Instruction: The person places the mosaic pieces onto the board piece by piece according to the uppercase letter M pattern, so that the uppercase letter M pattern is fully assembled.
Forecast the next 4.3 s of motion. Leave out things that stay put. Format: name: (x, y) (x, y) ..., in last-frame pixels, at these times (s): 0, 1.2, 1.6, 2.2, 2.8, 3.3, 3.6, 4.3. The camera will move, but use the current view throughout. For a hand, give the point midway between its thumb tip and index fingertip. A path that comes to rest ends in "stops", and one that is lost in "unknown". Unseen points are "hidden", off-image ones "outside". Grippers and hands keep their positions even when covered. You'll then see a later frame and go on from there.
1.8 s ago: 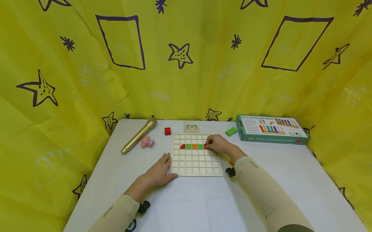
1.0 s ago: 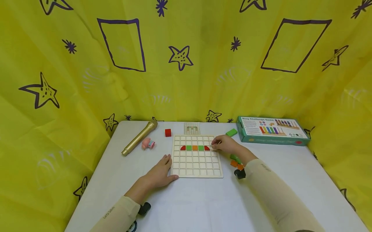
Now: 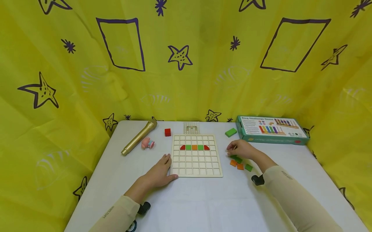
green square mosaic tile: (233, 157) (232, 156) (230, 154) (221, 150) (206, 149) (197, 149) (192, 150) (184, 152)
right hand: (230, 153) (234, 157) (233, 154) (223, 148) (208, 147) (199, 148) (195, 149) (187, 151)

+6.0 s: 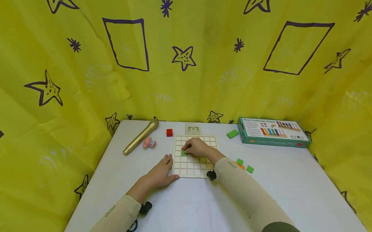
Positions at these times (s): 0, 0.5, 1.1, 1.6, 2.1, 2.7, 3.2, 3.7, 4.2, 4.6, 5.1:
green square mosaic tile: (240, 162) (240, 162) (240, 162) (240, 162) (240, 162) (240, 161) (240, 162) (238, 159) (232, 155) (226, 153) (218, 152)
right hand: (186, 152) (199, 149) (219, 151) (232, 155) (239, 158) (242, 162) (242, 163) (241, 159) (235, 154) (228, 152) (220, 151)

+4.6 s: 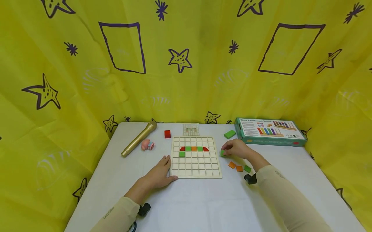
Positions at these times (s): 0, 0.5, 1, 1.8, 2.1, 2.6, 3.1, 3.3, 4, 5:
green square mosaic tile: (223, 153) (215, 152) (208, 151) (198, 152) (196, 152) (194, 153) stops
right hand: (225, 152) (218, 151) (210, 150) (202, 151) (199, 151) (197, 152) (196, 154) (196, 154) (196, 153) (223, 153)

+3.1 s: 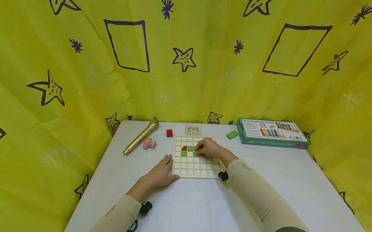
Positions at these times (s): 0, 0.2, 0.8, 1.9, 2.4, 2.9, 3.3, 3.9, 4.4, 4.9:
green square mosaic tile: (249, 170) (249, 170) (249, 170) (249, 170) (249, 170) (249, 170) (250, 170) (249, 169) (249, 167) (243, 161)
right hand: (198, 153) (198, 154) (198, 153) (225, 154) (236, 158) (244, 164) (248, 167) (250, 170) (251, 169) (246, 161)

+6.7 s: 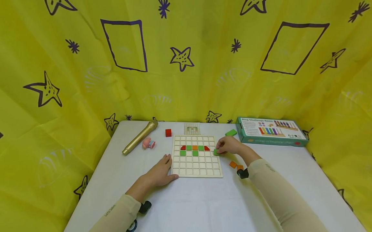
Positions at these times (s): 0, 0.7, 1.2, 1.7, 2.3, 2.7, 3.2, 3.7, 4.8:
green square mosaic tile: (216, 152) (209, 153) stops
right hand: (220, 151) (213, 152) (211, 153) (211, 154) (210, 153) (214, 153) (224, 155) (231, 160) (235, 166)

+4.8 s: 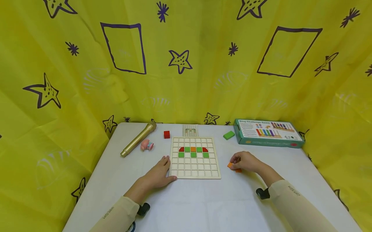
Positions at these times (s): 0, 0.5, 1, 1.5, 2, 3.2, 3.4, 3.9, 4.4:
orange square mosaic tile: (231, 166) (229, 166) (228, 160) (221, 156) (213, 154) (199, 152) (195, 154) (189, 157) (182, 159)
right hand: (233, 167) (232, 166) (231, 161) (223, 156) (215, 152) (200, 152) (198, 153) (191, 155) (185, 158)

